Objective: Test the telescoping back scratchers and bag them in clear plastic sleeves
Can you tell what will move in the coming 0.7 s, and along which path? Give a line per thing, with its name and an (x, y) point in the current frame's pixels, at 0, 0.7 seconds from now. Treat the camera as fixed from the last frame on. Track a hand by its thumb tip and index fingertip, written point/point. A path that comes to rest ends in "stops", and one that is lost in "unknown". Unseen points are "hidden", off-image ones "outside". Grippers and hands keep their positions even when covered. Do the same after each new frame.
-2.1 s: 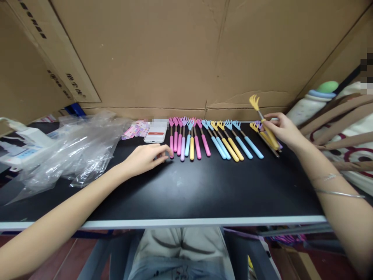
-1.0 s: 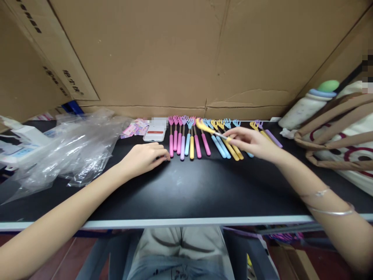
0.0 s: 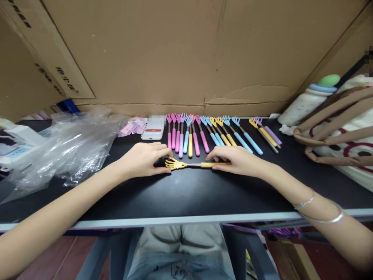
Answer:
right hand: (212, 167)/(209, 162) (221, 167)/(222, 164)

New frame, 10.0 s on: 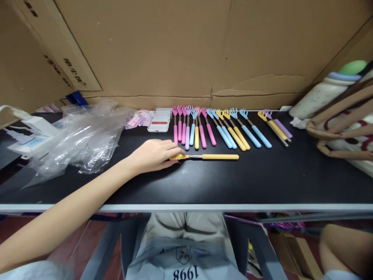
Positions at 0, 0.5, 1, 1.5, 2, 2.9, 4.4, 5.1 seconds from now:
yellow telescoping back scratcher: (203, 157) (203, 157) (203, 157) (201, 157) (240, 120) (265, 127) stops
yellow claw with metal shaft: (273, 128) (273, 128) (273, 128) (273, 128) hidden hidden hidden (190, 144)
yellow handle grip: (278, 130) (278, 130) (278, 130) (278, 130) hidden hidden hidden (204, 142)
left hand: (179, 160)/(181, 155) (178, 159)/(182, 154) (178, 159)/(183, 154) (178, 159)/(183, 153) (175, 154)/(176, 147) (173, 153)/(179, 154) (174, 151)/(178, 153) (194, 144)/(191, 139)

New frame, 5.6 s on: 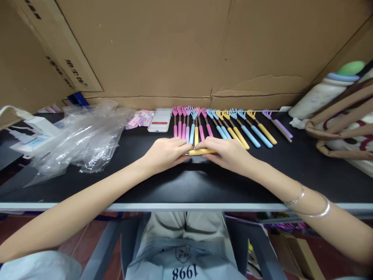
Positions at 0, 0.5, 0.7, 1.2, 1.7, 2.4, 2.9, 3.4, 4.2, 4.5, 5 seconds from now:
yellow claw with metal shaft: (188, 154) (192, 149) (192, 148) (187, 145) (181, 137) (179, 138) (178, 136) (181, 135) (178, 140) stops
yellow handle grip: (202, 152) (218, 128) (222, 128) (215, 135) (230, 131) (228, 140) (226, 140) (229, 141) (224, 140) stops
left hand: (191, 154)/(187, 150) (181, 150)/(183, 147) (178, 149)/(180, 147) (181, 145)/(182, 143) (174, 139)/(178, 136) (174, 139)/(177, 136) (174, 138)/(178, 134) (175, 136)/(181, 131) (176, 141)/(178, 140) (176, 142)/(178, 144) (176, 142)/(171, 141)
right hand: (202, 154)/(196, 150) (218, 129)/(211, 130) (215, 131)/(217, 135) (209, 139)/(210, 142) (225, 136)/(231, 137) (222, 143)/(226, 144) (219, 143)/(223, 144) (222, 146)/(220, 150) (217, 143)/(219, 142) (218, 141)/(220, 140) (219, 141)/(223, 138)

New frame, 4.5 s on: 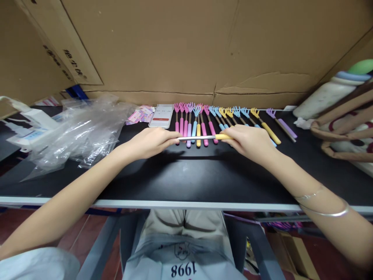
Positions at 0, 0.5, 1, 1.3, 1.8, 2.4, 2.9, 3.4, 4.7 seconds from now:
yellow handle grip: (228, 137) (230, 137) (231, 143) (233, 138) (228, 139) (230, 146) (227, 137) (223, 141) (225, 142)
left hand: (178, 139)/(179, 141) (178, 139)/(173, 138) (179, 138)/(175, 139) (181, 137)/(175, 137) (184, 138)/(174, 138) (189, 143)/(178, 143) (185, 138)/(178, 138) (185, 139)/(180, 138) (187, 145)/(182, 150)
right hand: (221, 139)/(223, 138) (222, 140)/(226, 136) (224, 147)/(227, 148) (228, 141)/(232, 140) (226, 141)/(231, 140) (228, 143)/(242, 151) (224, 138)/(226, 137) (224, 139)/(225, 147) (220, 144)/(221, 142)

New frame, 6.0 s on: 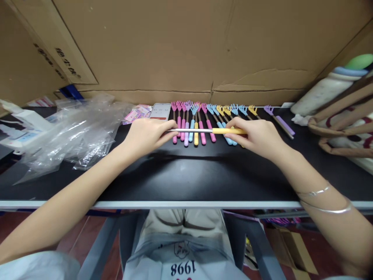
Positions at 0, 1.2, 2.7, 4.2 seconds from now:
yellow claw with metal shaft: (177, 130) (181, 135) (179, 135) (179, 138)
yellow handle grip: (229, 131) (232, 139) (225, 137) (224, 136)
left hand: (178, 132)/(172, 129) (176, 134)/(171, 136) (177, 137)/(166, 138) (177, 139)/(168, 140)
right hand: (224, 134)/(229, 132) (235, 139)/(242, 147) (226, 139)/(234, 144) (225, 139)/(233, 139)

